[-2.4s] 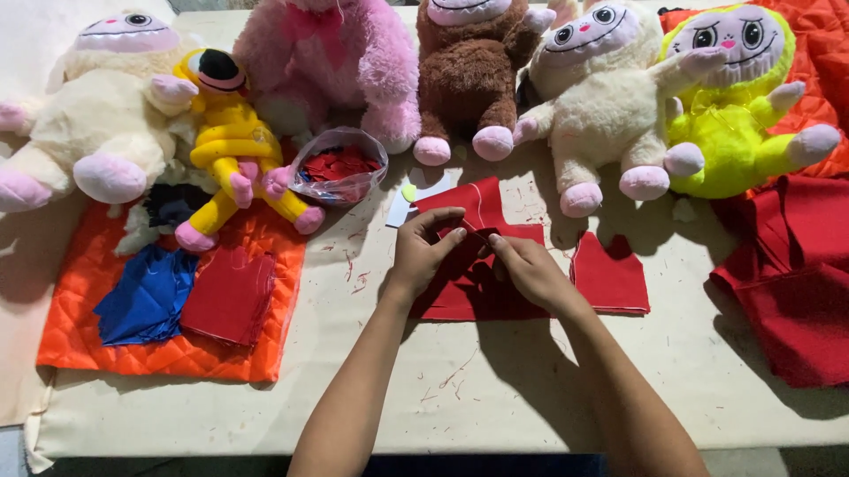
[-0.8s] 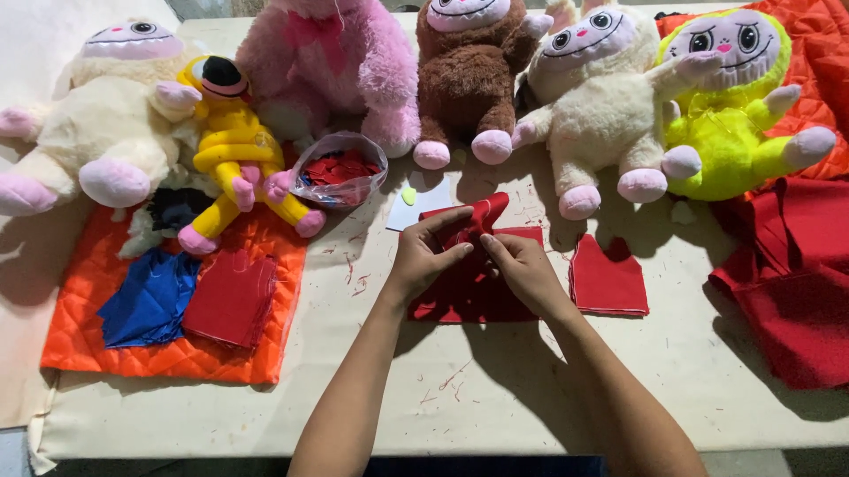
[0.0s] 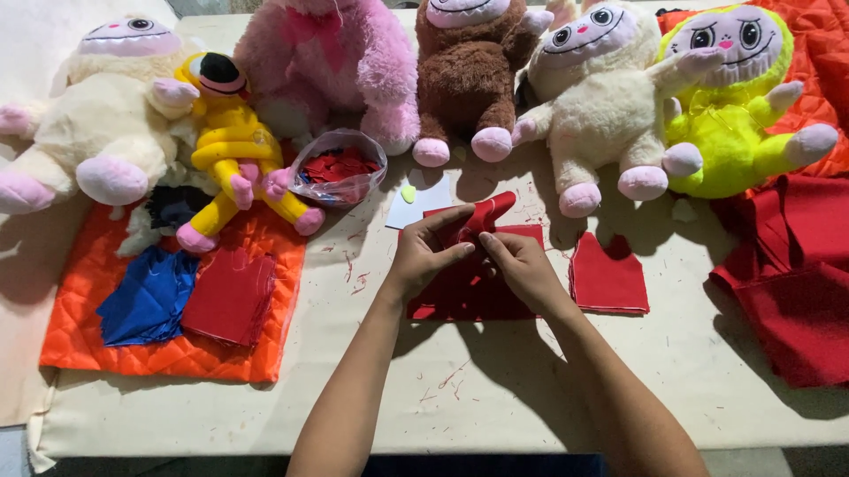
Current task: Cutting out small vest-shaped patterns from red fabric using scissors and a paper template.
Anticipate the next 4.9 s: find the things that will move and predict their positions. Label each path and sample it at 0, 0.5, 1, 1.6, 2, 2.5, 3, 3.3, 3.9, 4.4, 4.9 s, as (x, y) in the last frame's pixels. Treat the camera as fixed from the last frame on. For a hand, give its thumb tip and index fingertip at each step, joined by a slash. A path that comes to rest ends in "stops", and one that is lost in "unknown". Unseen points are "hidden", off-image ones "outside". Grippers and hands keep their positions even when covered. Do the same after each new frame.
red fabric piece with chalk outline: (479, 228) (482, 229) (488, 236) (497, 238) (497, 240) (499, 241) (498, 240) (496, 240) (498, 244) stops
left hand: (477, 252)/(473, 206) (474, 256)/(473, 207) (472, 269)/(479, 219) (466, 281)/(485, 232) (465, 287)/(489, 236) (463, 290)/(490, 237) (461, 289)/(490, 234) (460, 286)/(487, 230) (458, 292)/(488, 236) (459, 293)/(491, 237) (455, 302)/(489, 239)
right hand: (481, 234)/(470, 260) (484, 235)/(478, 261) (484, 243)/(489, 273) (474, 255)/(488, 286) (475, 260)/(477, 283) (478, 264)/(475, 280) (480, 260)/(476, 279) (477, 262)/(472, 282) (480, 267)/(473, 276) (476, 268)/(470, 278) (478, 271)/(482, 290)

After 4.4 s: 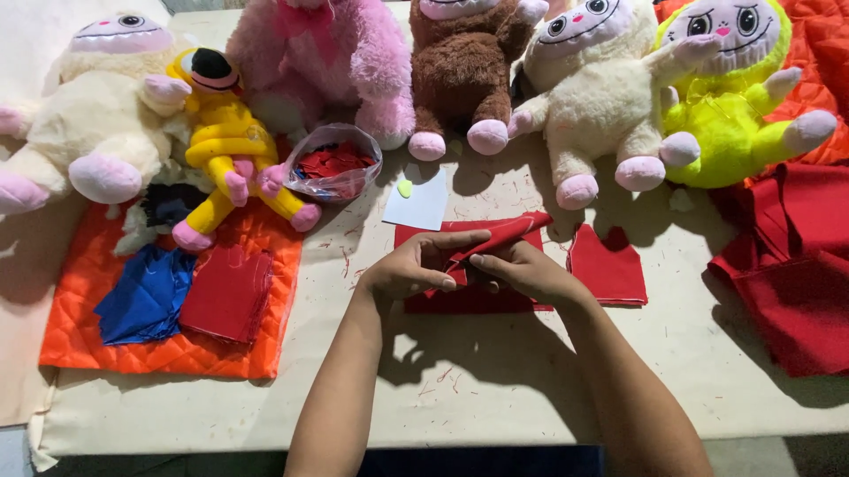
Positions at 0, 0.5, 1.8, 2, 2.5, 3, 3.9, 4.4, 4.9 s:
red fabric piece with chalk outline: (496, 238) (495, 240) (482, 254) (480, 259) (479, 267) (477, 271) (471, 240) (476, 235) (482, 232)
small black thread scissors: hidden hidden (536, 209) (516, 215) (508, 215) (503, 217) (517, 217) (527, 200) (549, 198)
small red fabric scrap: hidden hidden hidden (483, 225) (461, 211) hidden hidden hidden hidden
left hand: (455, 287)/(487, 230) (452, 296)/(485, 233) (487, 250)/(479, 214) (476, 230)/(481, 220) (450, 217)/(454, 210) (335, 160)/(304, 131) (430, 209)/(441, 234) (447, 221)/(446, 216) (439, 219)/(436, 222)
right hand: (473, 262)/(467, 272) (474, 265)/(478, 283) (516, 219)/(517, 217) (496, 227)/(494, 222) (489, 222)/(488, 223) (485, 226)/(482, 228) (495, 234)/(506, 234) (508, 207)/(512, 212) (516, 203)/(524, 202)

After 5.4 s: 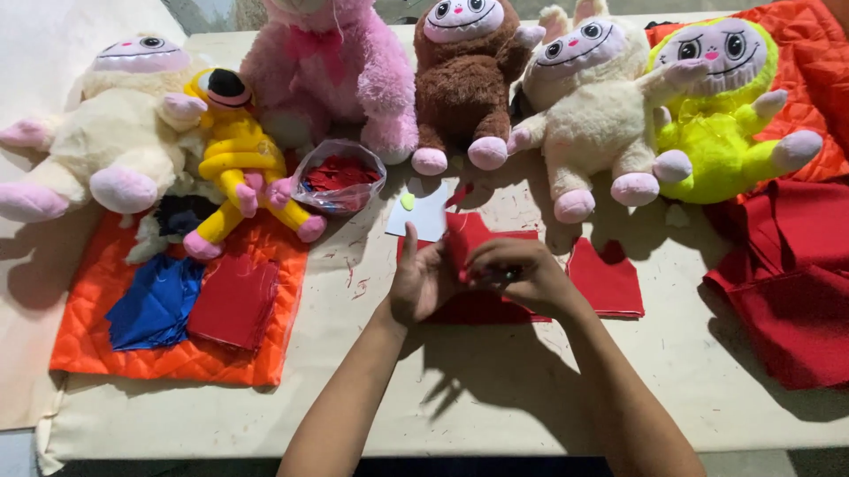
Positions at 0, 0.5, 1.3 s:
small black thread scissors: (501, 274) (531, 216) (524, 224)
left hand: (407, 227)/(473, 237) (437, 239)/(453, 231) (433, 229)/(459, 234)
right hand: (464, 289)/(465, 275) (512, 219)/(508, 215) (499, 237)/(508, 236)

